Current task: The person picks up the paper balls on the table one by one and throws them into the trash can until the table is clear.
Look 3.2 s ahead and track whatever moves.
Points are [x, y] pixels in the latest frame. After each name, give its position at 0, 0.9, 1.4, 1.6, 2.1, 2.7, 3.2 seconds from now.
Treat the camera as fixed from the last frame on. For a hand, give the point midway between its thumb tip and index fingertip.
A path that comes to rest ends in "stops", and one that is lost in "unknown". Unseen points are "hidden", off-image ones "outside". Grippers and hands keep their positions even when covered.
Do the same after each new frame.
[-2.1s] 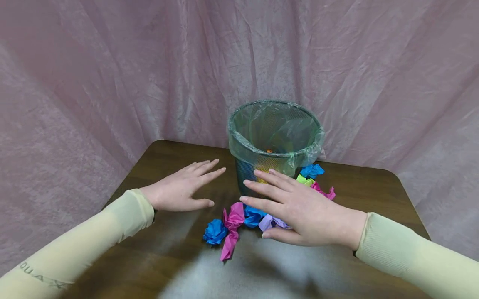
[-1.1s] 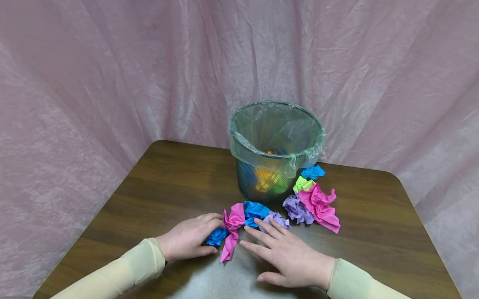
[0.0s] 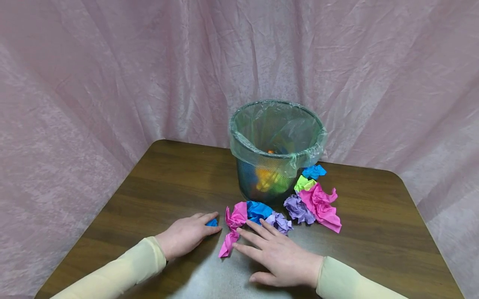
blue crumpled paper ball: [213, 223] [209, 221] [204, 198] [205, 184] [214, 153] [242, 123] [256, 117]
left hand: [214, 230] [209, 227] [203, 204] [205, 190] [213, 159] [243, 132] [258, 123]
right hand: [239, 261] [235, 261] [241, 248] [244, 242] [244, 225] [264, 186] unknown

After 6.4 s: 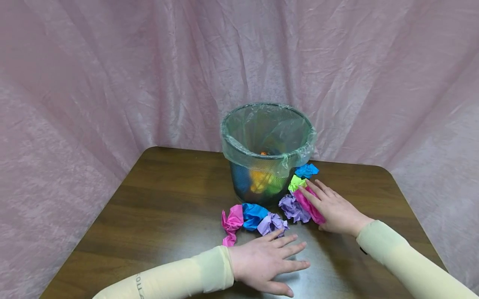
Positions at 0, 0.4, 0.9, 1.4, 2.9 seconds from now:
pink crumpled paper ball: [310, 204] [315, 209] [324, 217] [332, 224] [341, 195]
right hand: [305, 208] [313, 208] [319, 217] [327, 227] [338, 195]

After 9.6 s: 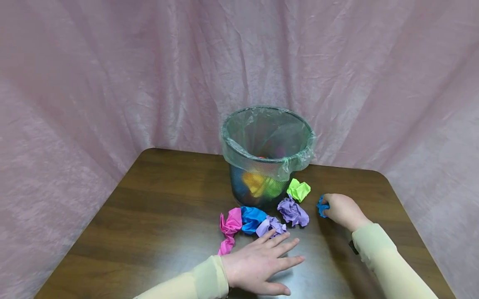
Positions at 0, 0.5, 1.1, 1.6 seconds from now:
small blue crumpled paper ball: [323, 207] [326, 214] [340, 187] [345, 150]
right hand: [319, 209] [319, 211] [335, 191] [340, 155]

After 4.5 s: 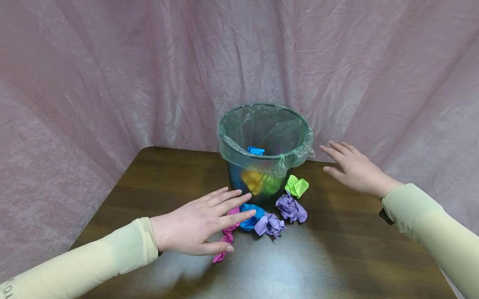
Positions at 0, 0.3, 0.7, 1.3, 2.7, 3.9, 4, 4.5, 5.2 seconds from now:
lime green crumpled paper ball: [296, 186] [296, 186] [296, 186] [295, 187] [316, 194] [336, 191] [337, 190] [348, 163] [338, 140]
left hand: [241, 229] [255, 245] [273, 260] unknown
right hand: [319, 158] [306, 173] [294, 179] [288, 185] [313, 194] [333, 196] [333, 194] [339, 165] [328, 141]

